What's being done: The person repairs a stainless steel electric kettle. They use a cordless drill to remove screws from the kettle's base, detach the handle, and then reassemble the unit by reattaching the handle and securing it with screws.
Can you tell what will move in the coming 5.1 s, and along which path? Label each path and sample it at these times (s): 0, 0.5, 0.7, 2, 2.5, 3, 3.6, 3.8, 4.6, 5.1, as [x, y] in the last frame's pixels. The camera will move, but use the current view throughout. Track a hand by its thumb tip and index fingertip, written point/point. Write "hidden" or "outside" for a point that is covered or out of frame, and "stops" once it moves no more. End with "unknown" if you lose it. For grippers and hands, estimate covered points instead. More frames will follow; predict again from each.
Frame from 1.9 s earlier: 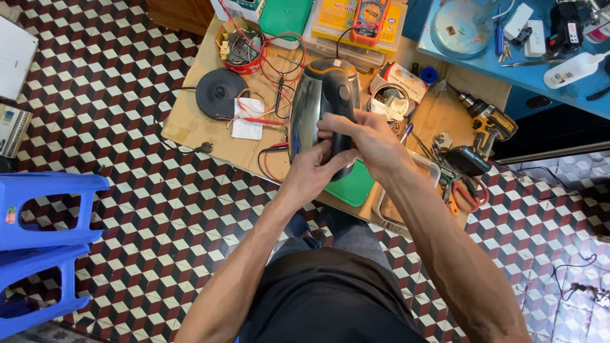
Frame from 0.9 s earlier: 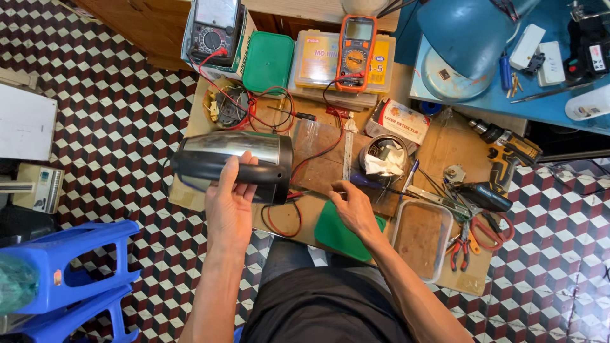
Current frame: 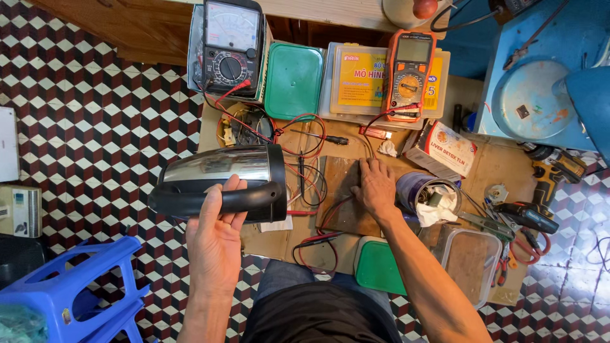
stainless steel kettle with black handle: [221, 185] [215, 178] [215, 186] [235, 194] [298, 213] [338, 246] [344, 262] [343, 263] [320, 274] [259, 302]
left hand: [212, 194]/[221, 183] [202, 187]/[214, 180] [203, 195]/[215, 189] [226, 211]/[237, 205] [283, 222]/[290, 213] [326, 254]/[325, 240] [330, 271]/[329, 256] [330, 271]/[328, 257] [307, 282]/[303, 265] [243, 317]/[240, 296]
right hand: [354, 189]/[362, 158] [349, 195]/[355, 164] [346, 171]/[348, 156] [344, 137]/[345, 141] [456, 236]/[451, 225] [496, 250]/[486, 237] [494, 240]/[486, 242] [492, 238]/[489, 236] [479, 236]/[470, 244] [363, 211]/[361, 199]

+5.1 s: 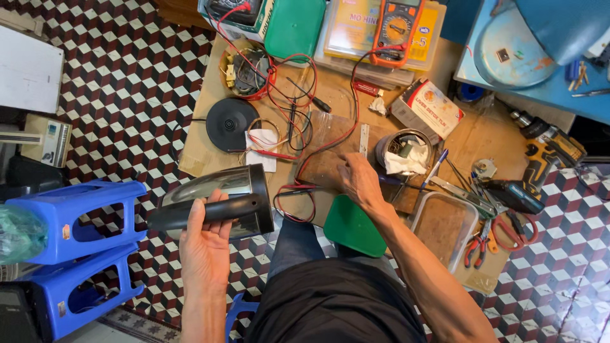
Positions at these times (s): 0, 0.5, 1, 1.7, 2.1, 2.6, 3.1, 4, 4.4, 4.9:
stainless steel kettle with black handle: [214, 203] [172, 179] [161, 132] [212, 131] [242, 152] [254, 160] [259, 147] [249, 129] [250, 136] [211, 169]
white and red Liver Detox box: [430, 111] [430, 111] [430, 111] [430, 111] [424, 114] [452, 117] [480, 126] stops
purple tin can stuffed with tissue: [404, 154] [404, 154] [404, 154] [404, 154] [404, 154] [404, 154] [404, 154] [404, 154] [392, 154] [334, 103]
black-handled screwdriver: [319, 103] [321, 107] [302, 99] stops
left hand: [195, 206]/[200, 195] [153, 184]/[169, 182] [145, 136]/[160, 139] [191, 134]/[204, 133] [222, 154]/[232, 151] [235, 166]/[245, 162] [246, 151]/[253, 151] [239, 133]/[247, 134] [242, 139]/[249, 138] [203, 171]/[210, 165]
right hand: [340, 166]/[341, 156] [324, 119]/[330, 106] [314, 137]/[324, 115] [455, 133]/[448, 147] [440, 126]/[435, 140] [472, 125]/[467, 128] [422, 121]/[421, 117] [432, 134]/[432, 133] [415, 157]/[413, 149] [357, 111]/[359, 118]

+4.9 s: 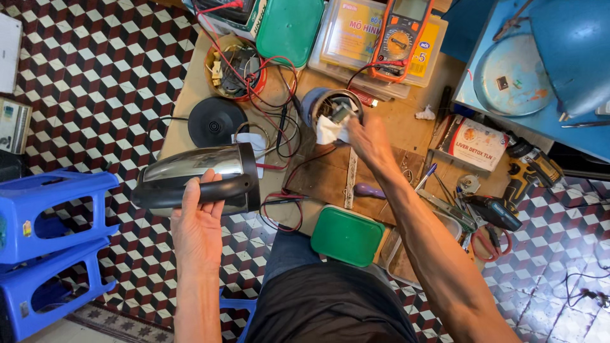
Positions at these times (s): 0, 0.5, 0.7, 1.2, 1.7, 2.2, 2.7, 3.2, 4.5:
stainless steel kettle with black handle: [198, 181] [207, 208] [208, 212] [221, 211] [243, 206] [279, 199] [275, 199] [276, 205] [344, 198]
purple tin can stuffed with tissue: [332, 113] [318, 135] stops
purple-handled screwdriver: [372, 191] [372, 191] [372, 191] [347, 201] [355, 199] [355, 199] [348, 195] [330, 178] [330, 178]
left hand: [190, 185]/[196, 175] [193, 213]/[202, 202] [195, 215]/[201, 204] [201, 219]/[207, 211] [230, 214]/[235, 206] [271, 202]/[276, 195] [269, 205]/[272, 194] [270, 198]/[277, 188] [346, 219]/[352, 211]
right hand: [353, 119]/[353, 125] [363, 139]/[365, 125] [387, 184]/[390, 168] [356, 206]/[353, 196] [377, 180]/[374, 195] [383, 191]/[377, 200] [373, 181]/[375, 187] [375, 196]/[374, 191] [414, 209]/[423, 201]

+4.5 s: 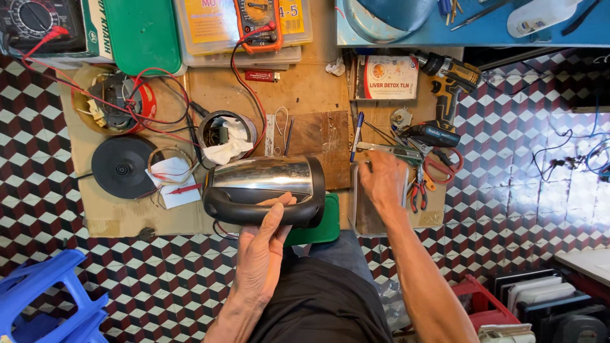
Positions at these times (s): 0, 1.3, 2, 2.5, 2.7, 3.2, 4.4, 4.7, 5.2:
stainless steel kettle with black handle: [265, 191] [260, 206] [279, 198] [298, 165] [299, 168] [292, 173] [288, 167] stops
small metal screw: hidden hidden [339, 123] [362, 111] [362, 114] [367, 121] [333, 157] [331, 160] [330, 161]
left hand: [274, 211]/[280, 199] [253, 227]/[252, 217] [285, 219]/[286, 207] [309, 179]/[311, 169] [305, 174]/[305, 166] [297, 177]/[295, 167] [290, 172]/[290, 164] stops
right hand: [361, 164]/[367, 152] [344, 140]/[355, 134] [344, 129]/[343, 126] [375, 112]/[366, 107] [375, 115]/[364, 110] [378, 119]/[368, 117] [336, 159]/[333, 156] [340, 156]/[332, 154] [335, 159]/[332, 157]

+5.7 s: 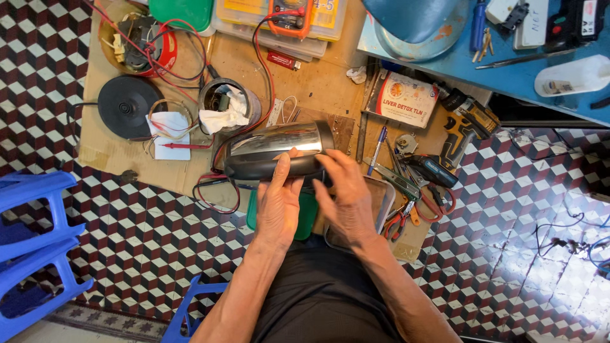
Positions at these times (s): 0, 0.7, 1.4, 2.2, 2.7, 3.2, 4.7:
stainless steel kettle with black handle: [279, 152] [267, 162] [298, 143] [297, 139] [303, 153] [310, 157] [308, 154]
small metal screw: hidden hidden [330, 142] [350, 155] [349, 164] [350, 161] [311, 134]
left hand: [282, 161]/[284, 151] [260, 213]/[259, 199] [315, 185]/[305, 175] [336, 200]/[326, 190] [338, 202]/[325, 191] [337, 200]/[325, 188] [308, 170]/[298, 189]
right hand: [317, 183]/[322, 157] [293, 184]/[284, 159] [342, 160]/[346, 139] [353, 166]/[352, 161] [354, 166]/[350, 167] [355, 159]/[353, 160] [445, 137]/[448, 140]

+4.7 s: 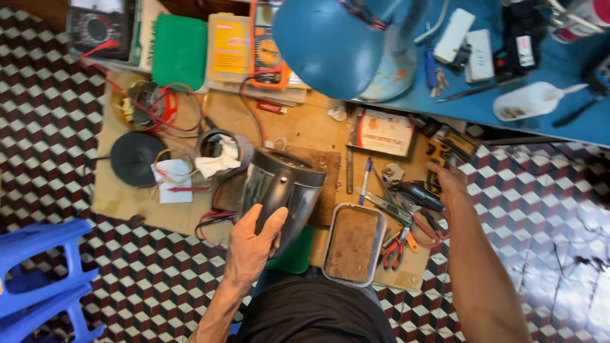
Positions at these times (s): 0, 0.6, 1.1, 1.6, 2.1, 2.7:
stainless steel kettle with black handle: [281, 198] [270, 209] [265, 194] [250, 191] [244, 198] [244, 198]
yellow and black cordless drill: [448, 152] [466, 178] [477, 303] [392, 328] [369, 342] [360, 334]
small metal screw: [283, 179] [281, 170] [279, 161] [276, 193] [276, 200] [277, 199]
left hand: [281, 213]/[274, 231] [254, 178]/[260, 194] [285, 192]/[284, 202] [271, 232]/[256, 236] [271, 241]/[255, 244] [273, 237]/[256, 235]
right hand: [428, 164]/[433, 165] [446, 189]/[448, 187] [458, 286]/[454, 263] [368, 312]/[378, 294] [349, 323]/[357, 305] [344, 322]/[351, 300]

